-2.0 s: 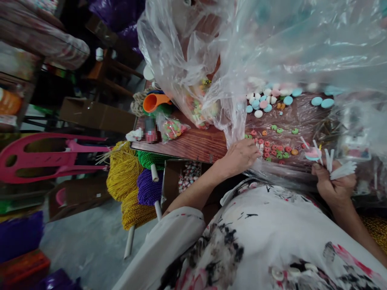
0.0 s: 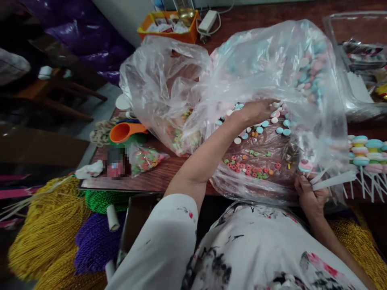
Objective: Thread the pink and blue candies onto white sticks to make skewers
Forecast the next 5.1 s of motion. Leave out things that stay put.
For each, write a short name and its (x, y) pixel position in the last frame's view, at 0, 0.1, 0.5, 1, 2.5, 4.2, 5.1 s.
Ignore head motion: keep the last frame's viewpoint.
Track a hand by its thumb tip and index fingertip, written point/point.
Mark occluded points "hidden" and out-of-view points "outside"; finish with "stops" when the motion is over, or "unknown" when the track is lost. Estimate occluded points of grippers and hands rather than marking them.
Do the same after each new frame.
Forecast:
bundle of white sticks: (331, 180) (331, 180) (327, 180) (321, 178) (288, 177) hidden (311, 180)
candy skewer on white stick: (307, 168) (308, 168) (305, 168) (298, 166) (277, 169) hidden (291, 170)
blue and white round candy: hidden hidden hidden (282, 131) (282, 131) (281, 130) (279, 145)
right hand: (300, 177)/(300, 176) (300, 176)/(300, 176) (298, 177)/(296, 177) (297, 176)/(295, 184) (291, 183)/(284, 181) unknown

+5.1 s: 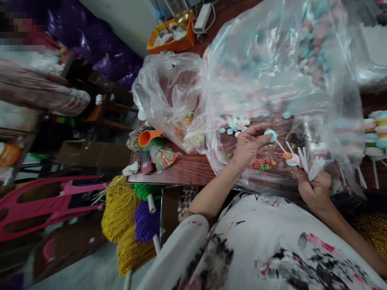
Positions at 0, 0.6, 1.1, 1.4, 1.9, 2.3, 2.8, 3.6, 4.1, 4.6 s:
bundle of white sticks: (314, 168) (293, 173) (299, 171) (305, 164) (306, 162) (307, 163) (310, 165) stops
candy skewer on white stick: (292, 160) (277, 162) (274, 165) (282, 155) stops
blue and white round candy: (270, 135) (267, 147) (274, 147) (277, 147) (281, 145) (281, 146) (283, 146) (283, 148) (281, 150) (281, 149)
left hand: (274, 135)/(271, 126) (267, 154)/(268, 149) (265, 159)/(273, 150) (259, 155)/(262, 140) (246, 114)/(251, 114) (253, 127)/(262, 122) (255, 137)/(259, 133) (256, 137)/(256, 138) (256, 127)/(256, 130) (258, 131)/(262, 129)
right hand: (293, 170)/(295, 178) (286, 180)/(280, 179) (275, 177)/(278, 186) (285, 168)/(288, 178) (290, 167)/(291, 177) (289, 168)/(290, 177) stops

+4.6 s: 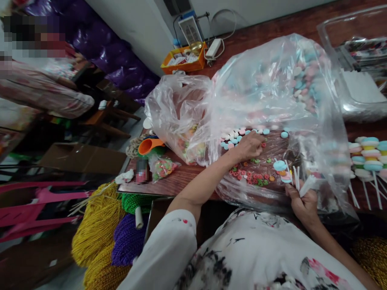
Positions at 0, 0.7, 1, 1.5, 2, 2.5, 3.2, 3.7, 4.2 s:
bundle of white sticks: (307, 185) (300, 185) (297, 189) (292, 195) (297, 195) (301, 196) (309, 191) (314, 187) (289, 197)
candy skewer on white stick: (284, 172) (276, 176) (275, 180) (275, 185) (276, 183) (281, 187) (287, 180) (290, 176) (271, 184)
blue and white round candy: (280, 166) (270, 169) (269, 172) (270, 178) (273, 176) (280, 184) (285, 178) (289, 174) (268, 182)
orange candy ring: (263, 145) (258, 160) (257, 166) (262, 175) (265, 175) hidden hidden (285, 169) (263, 177)
pale pink round candy: hidden hidden hidden hidden hidden hidden (236, 148) (238, 147) (241, 159)
left hand: (258, 147)/(262, 145) (259, 162)/(260, 157) (257, 169)/(257, 163) (266, 179)/(263, 175) (267, 175)/(269, 171) (277, 184)/(281, 183) (239, 150)/(242, 147) (234, 153)/(237, 148) (243, 162)/(242, 151)
right hand: (288, 187)/(288, 195) (284, 191)/(287, 202) (284, 194)/(284, 202) (290, 200)/(283, 198) (287, 198)/(285, 204) (286, 197)/(285, 202) unknown

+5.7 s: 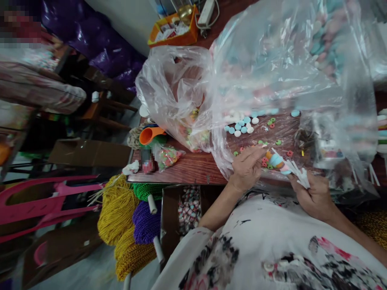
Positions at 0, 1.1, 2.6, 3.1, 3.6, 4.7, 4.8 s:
bundle of white sticks: (301, 176) (314, 181) (312, 179) outside (346, 171) (312, 157) (306, 161)
candy skewer on white stick: (279, 164) (278, 162) (291, 160) outside outside hidden hidden
blue and white round candy: (276, 161) (276, 161) (288, 160) hidden hidden hidden hidden
orange candy ring: (270, 156) (270, 156) (283, 156) hidden hidden hidden hidden
pale pink round candy: (264, 151) (265, 149) (279, 153) hidden hidden hidden hidden
left hand: (261, 157)/(269, 150) (262, 149)/(262, 145) (278, 152)/(283, 151) (282, 162)/(286, 156) (250, 129)/(255, 129) (225, 122)/(231, 119) (229, 124)/(235, 122)
right hand: (293, 180)/(289, 182) (289, 180)/(290, 187) (309, 178)/(298, 175) outside (305, 158)/(295, 155) (294, 161)/(289, 160) (293, 163)/(288, 161)

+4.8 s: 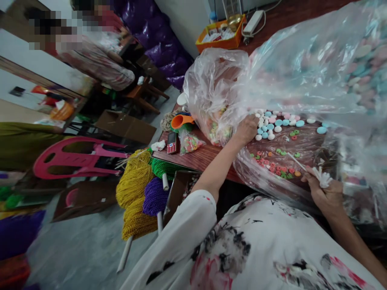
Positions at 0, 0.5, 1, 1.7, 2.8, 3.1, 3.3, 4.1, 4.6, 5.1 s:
bundle of white sticks: (322, 178) (321, 176) (312, 176) (311, 184) (340, 181) (321, 182) (311, 181) (340, 179) (336, 183) (339, 185)
candy skewer on white stick: (298, 163) (299, 160) (295, 157) (294, 164) (313, 163) (300, 163) (296, 164) (315, 166) stops
blue and white round candy: hidden hidden (283, 142) (284, 148) (314, 165) (302, 165) (295, 166) (317, 169) stops
green candy ring: hidden hidden hidden hidden hidden (293, 144) (284, 149) (314, 162) (313, 165) (313, 166)
left hand: (251, 126)/(257, 125) (256, 125)/(260, 124) (285, 145)/(282, 138) (286, 153)/(285, 148) (292, 137)/(293, 140) (296, 143)/(290, 141) (284, 151)/(281, 148) (307, 155)/(313, 154) (263, 125)/(268, 123) (259, 122)/(262, 123)
right hand: (307, 177)/(302, 174) (305, 177)/(302, 170) (313, 186)/(299, 165) (305, 189)/(294, 174) (316, 178)/(311, 176) (313, 185)/(306, 174) (310, 188)/(298, 175) (316, 175)/(312, 178) (315, 180)/(312, 183) (314, 180)/(313, 182)

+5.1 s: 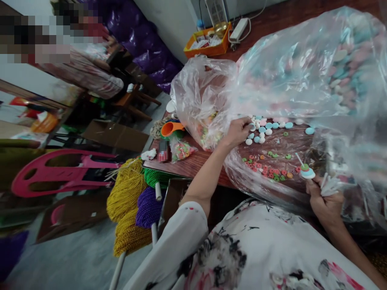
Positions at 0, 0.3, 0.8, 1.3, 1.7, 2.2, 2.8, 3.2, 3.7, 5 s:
bundle of white sticks: (330, 186) (333, 188) (333, 186) (333, 186) (324, 185) (309, 186) (302, 192) (299, 188) (299, 189) (345, 194)
candy skewer on white stick: (305, 169) (307, 171) (307, 171) (306, 171) (303, 170) (289, 170) (288, 175) (285, 176) (285, 176) (311, 173)
blue and white round candy: (307, 173) (309, 174) (308, 173) (308, 174) (305, 173) (294, 173) (290, 178) (287, 179) (286, 179) (315, 180)
green candy ring: (305, 168) (306, 169) (306, 167) (305, 167) (301, 168) (289, 167) (285, 172) (283, 172) (281, 172) hidden
blue and white round candy: hidden hidden hidden hidden hidden (269, 150) (277, 155) (280, 160) (274, 160) (309, 167)
left hand: (250, 126)/(253, 127) (244, 136)/(248, 135) (251, 134)/(254, 135) (251, 133)/(255, 129) (256, 132)/(259, 127) (271, 155)/(268, 145) (274, 164)/(281, 161) (276, 165)/(282, 161) (276, 167)/(279, 157) unknown
right hand: (306, 182)/(305, 184) (308, 183)/(306, 186) (309, 182)/(306, 188) (308, 181)/(305, 186) (307, 184)/(305, 189) (306, 190)/(294, 184) (302, 197)/(290, 189) (293, 191)/(286, 186) (290, 193)/(284, 188) (312, 187)/(309, 189)

